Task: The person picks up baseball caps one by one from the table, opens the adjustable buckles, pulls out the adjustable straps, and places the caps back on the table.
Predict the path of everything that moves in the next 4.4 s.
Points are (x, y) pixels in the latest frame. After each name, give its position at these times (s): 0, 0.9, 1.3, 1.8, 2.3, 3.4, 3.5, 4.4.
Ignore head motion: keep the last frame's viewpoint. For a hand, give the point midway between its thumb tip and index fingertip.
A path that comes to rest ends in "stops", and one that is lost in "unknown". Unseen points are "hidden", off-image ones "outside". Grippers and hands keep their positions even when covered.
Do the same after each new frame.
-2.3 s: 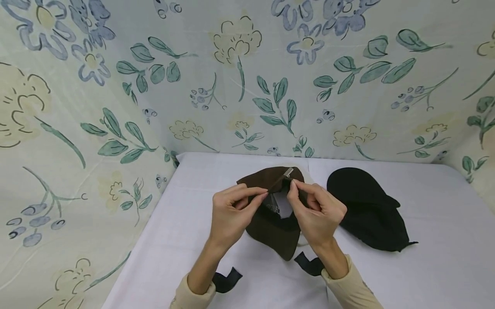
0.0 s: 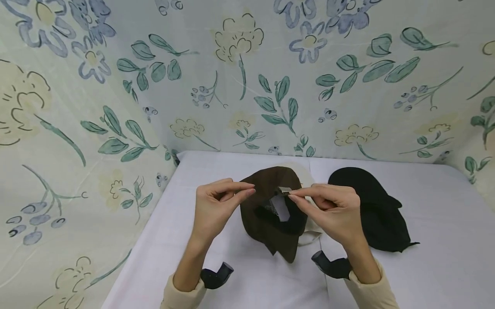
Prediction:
brown baseball cap: (272, 209) (270, 211) (268, 216) (266, 224) (266, 229) (271, 237) (273, 244) (266, 235)
left hand: (256, 192) (254, 189) (251, 186) (257, 193) (263, 198) (268, 208) (269, 211) (263, 211)
right hand: (297, 197) (307, 226) (311, 243) (310, 266) (311, 274) (309, 273) (306, 262) (287, 217)

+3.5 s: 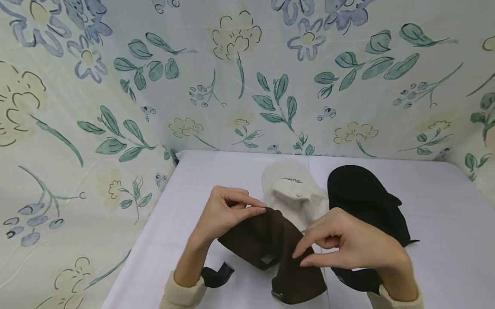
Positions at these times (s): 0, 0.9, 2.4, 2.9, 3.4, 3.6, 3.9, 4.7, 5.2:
brown baseball cap: (272, 244) (265, 235) (236, 178) (232, 183) stops
left hand: (268, 210) (261, 211) (229, 161) (227, 183) (228, 190) (229, 191) (229, 192) (232, 192) (244, 188)
right hand: (305, 261) (285, 217) (246, 160) (242, 182) (242, 190) (242, 191) (244, 193) (245, 192) (265, 186)

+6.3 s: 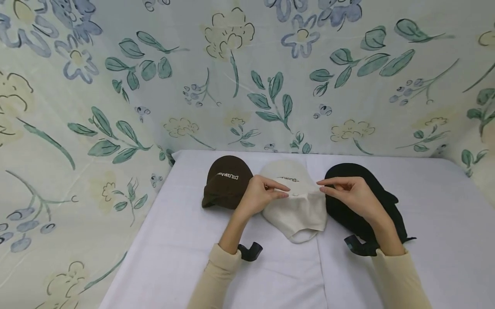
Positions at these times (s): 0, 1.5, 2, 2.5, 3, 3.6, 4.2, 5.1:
white baseball cap: (294, 200) (294, 200) (294, 200) (293, 202) (293, 208) (298, 219) (299, 227) (294, 231)
right hand: (324, 188) (307, 200) (306, 200) (307, 199) (308, 198) (310, 197) (313, 198) (313, 201)

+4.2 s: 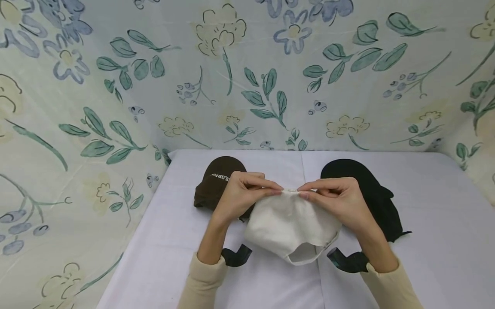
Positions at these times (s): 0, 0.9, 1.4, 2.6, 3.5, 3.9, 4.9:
white baseball cap: (292, 223) (287, 228) (286, 223) (265, 199) (265, 198) (265, 199) (274, 214)
left hand: (283, 192) (278, 192) (275, 187) (240, 167) (238, 166) (241, 167) (257, 178)
right hand: (307, 194) (306, 197) (309, 195) (318, 213) (319, 217) (320, 220) (340, 211)

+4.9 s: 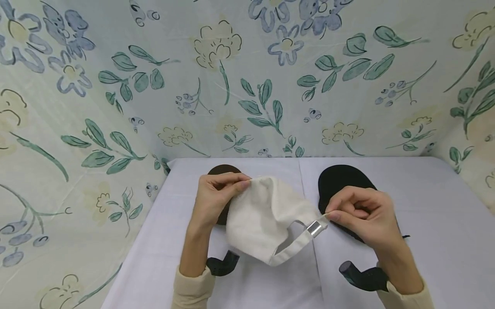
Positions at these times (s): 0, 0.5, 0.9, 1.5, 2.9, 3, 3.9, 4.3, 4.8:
white baseball cap: (271, 218) (294, 230) (301, 231) (300, 230) (290, 236) (289, 236) stops
left hand: (254, 184) (273, 197) (277, 200) (291, 210) (302, 211) (300, 210) (297, 208) stops
right hand: (334, 214) (348, 205) (340, 200) (324, 200) (309, 208) (311, 206) (310, 209) stops

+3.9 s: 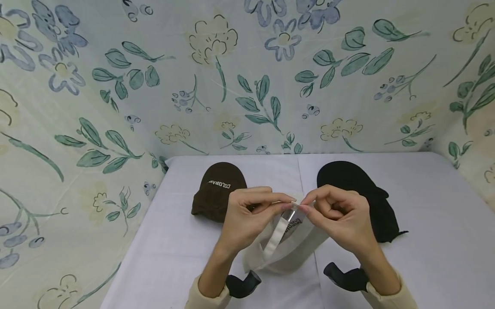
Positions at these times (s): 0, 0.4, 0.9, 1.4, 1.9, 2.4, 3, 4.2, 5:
left hand: (295, 207) (295, 207) (293, 207) (292, 209) (293, 205) (291, 207) (293, 215) stops

